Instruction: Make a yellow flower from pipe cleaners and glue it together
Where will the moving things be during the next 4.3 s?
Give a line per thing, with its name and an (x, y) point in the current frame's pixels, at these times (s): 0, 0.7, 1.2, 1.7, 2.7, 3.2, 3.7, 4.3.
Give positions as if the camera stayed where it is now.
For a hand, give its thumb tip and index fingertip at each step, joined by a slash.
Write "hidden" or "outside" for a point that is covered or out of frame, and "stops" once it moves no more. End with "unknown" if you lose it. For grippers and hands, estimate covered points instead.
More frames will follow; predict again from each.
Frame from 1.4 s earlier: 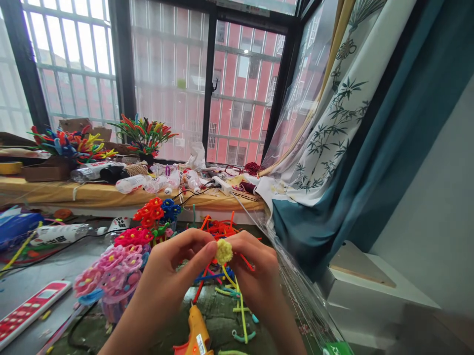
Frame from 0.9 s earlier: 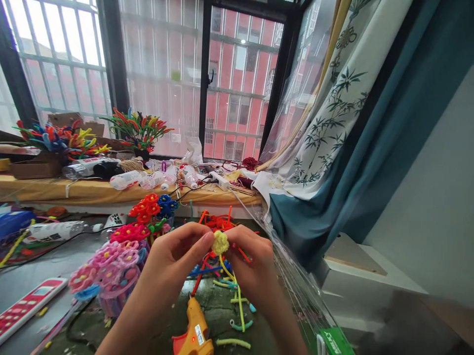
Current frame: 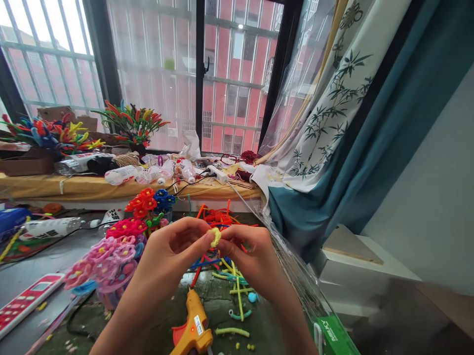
yellow pipe cleaner flower: (215, 237) (232, 220) (234, 217) (243, 214) (245, 240) (242, 247) (243, 244) (241, 243)
tiny yellow pipe cleaner piece: (238, 345) (238, 345) hidden hidden (214, 231) stops
left hand: (222, 234)/(215, 236) (229, 276)/(227, 281) (247, 340)/(244, 325) (240, 274)/(236, 278) (203, 232)/(205, 235) (211, 237)/(209, 243) (208, 234)/(205, 237) (208, 235)/(207, 242)
right hand: (211, 238)/(208, 250) (232, 228)/(226, 228) (234, 227)/(229, 226) (238, 221)/(234, 230) (211, 235)/(214, 244) (210, 239)/(213, 249) (214, 237)/(217, 247) (214, 234)/(220, 248)

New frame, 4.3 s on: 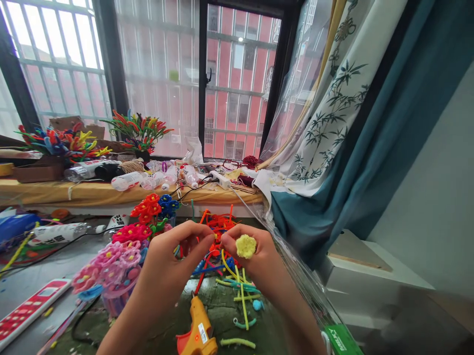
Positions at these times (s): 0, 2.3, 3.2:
yellow pipe cleaner flower: (246, 247) (244, 237) (254, 234)
orange hot glue gun: (199, 326) hidden (203, 235)
tiny yellow pipe cleaner piece: (216, 237) (229, 223) (240, 218)
right hand: (220, 237)/(226, 251) (233, 224)/(233, 231) (247, 219)/(242, 225)

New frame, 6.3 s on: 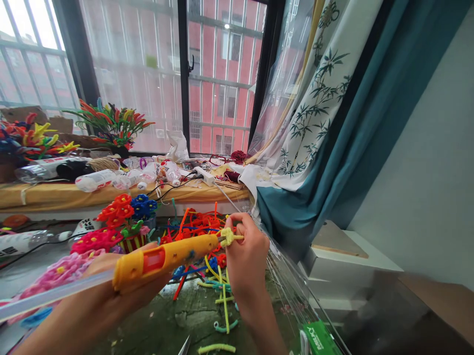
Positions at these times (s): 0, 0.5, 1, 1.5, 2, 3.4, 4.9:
yellow pipe cleaner flower: (227, 237) (244, 238) (248, 257) (235, 276) (230, 274) (204, 270) (203, 274)
orange hot glue gun: (159, 261) (166, 253) (206, 317) (193, 340) stops
tiny yellow pipe cleaner piece: (228, 216) (231, 214) (200, 238) (184, 259) (185, 261) hidden hidden
left hand: (157, 280)/(164, 281) (142, 273)/(153, 245) (182, 311)/(195, 307) (178, 260)/(180, 262) (182, 260)/(180, 266) (180, 283)/(192, 272) (175, 287)/(190, 281)
right hand: (230, 221)/(223, 226) (232, 216)/(230, 226) (201, 241)/(206, 249) (179, 275)/(189, 273) (184, 266)/(190, 271) (199, 239)/(199, 264) (181, 249)/(184, 280)

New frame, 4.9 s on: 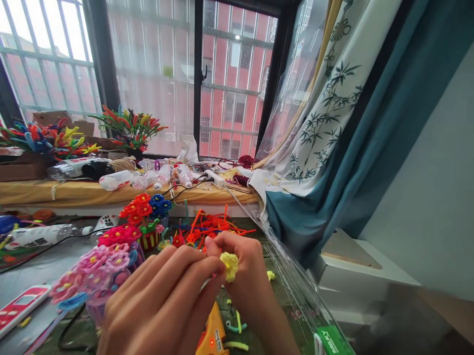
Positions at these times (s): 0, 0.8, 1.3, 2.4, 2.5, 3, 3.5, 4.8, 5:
yellow pipe cleaner flower: (230, 265) (229, 269) (223, 263) (210, 249) (209, 249) (208, 246) (213, 244) (210, 236) (211, 236)
left hand: (211, 272)/(222, 269) (212, 271)/(223, 272) (207, 268)/(217, 269) (200, 252)/(205, 251) (200, 251)/(205, 252) (198, 251)/(205, 253) (188, 254)/(195, 249) (212, 244)/(209, 232) (209, 244)/(209, 235)
right hand: (207, 242)/(210, 271) (212, 241)/(216, 268) (207, 252)/(207, 267) (215, 244)/(210, 254) (215, 243)/(210, 254) (214, 242)/(209, 255) (214, 241)/(210, 248) (213, 240)/(211, 251) (213, 241)/(211, 254)

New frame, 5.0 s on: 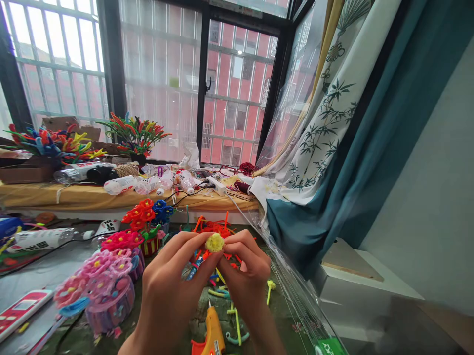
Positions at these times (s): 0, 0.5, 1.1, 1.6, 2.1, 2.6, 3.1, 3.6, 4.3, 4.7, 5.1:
left hand: (213, 250)/(214, 241) (212, 250)/(215, 242) (214, 252)/(215, 243) (217, 256)/(215, 240) (211, 253)/(215, 241) (210, 254)/(212, 243) (211, 253)/(212, 242) (211, 254)/(212, 243) (214, 255)/(212, 240) (213, 258)/(208, 232) (205, 254)/(207, 246)
right hand: (217, 247)/(215, 259) (217, 247)/(214, 261) (214, 250)/(216, 265) (217, 251)/(218, 264) (217, 252)/(218, 265) (217, 253)/(216, 265) (218, 254)/(215, 266) (219, 255)/(215, 266) (218, 253)/(214, 263) (219, 246)/(221, 258) (208, 252)/(213, 266)

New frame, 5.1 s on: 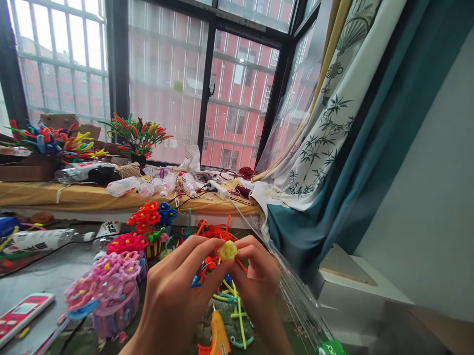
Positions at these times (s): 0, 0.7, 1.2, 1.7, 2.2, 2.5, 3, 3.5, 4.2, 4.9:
yellow pipe cleaner flower: (227, 250) (230, 252) (231, 242) (242, 264) (249, 279) (252, 282) (255, 283) (254, 285) (255, 278) (259, 286)
left hand: (225, 256)/(226, 248) (225, 256)/(229, 252) (215, 253)/(216, 240) unknown
right hand: (226, 254)/(230, 268) (230, 255)/(231, 269) (229, 249)/(230, 254) (241, 267)/(240, 272) (246, 285)/(247, 295) (249, 287)/(249, 295) (253, 285)/(252, 294) (253, 286)/(250, 297) (252, 283)/(252, 293) (253, 286)/(253, 285)

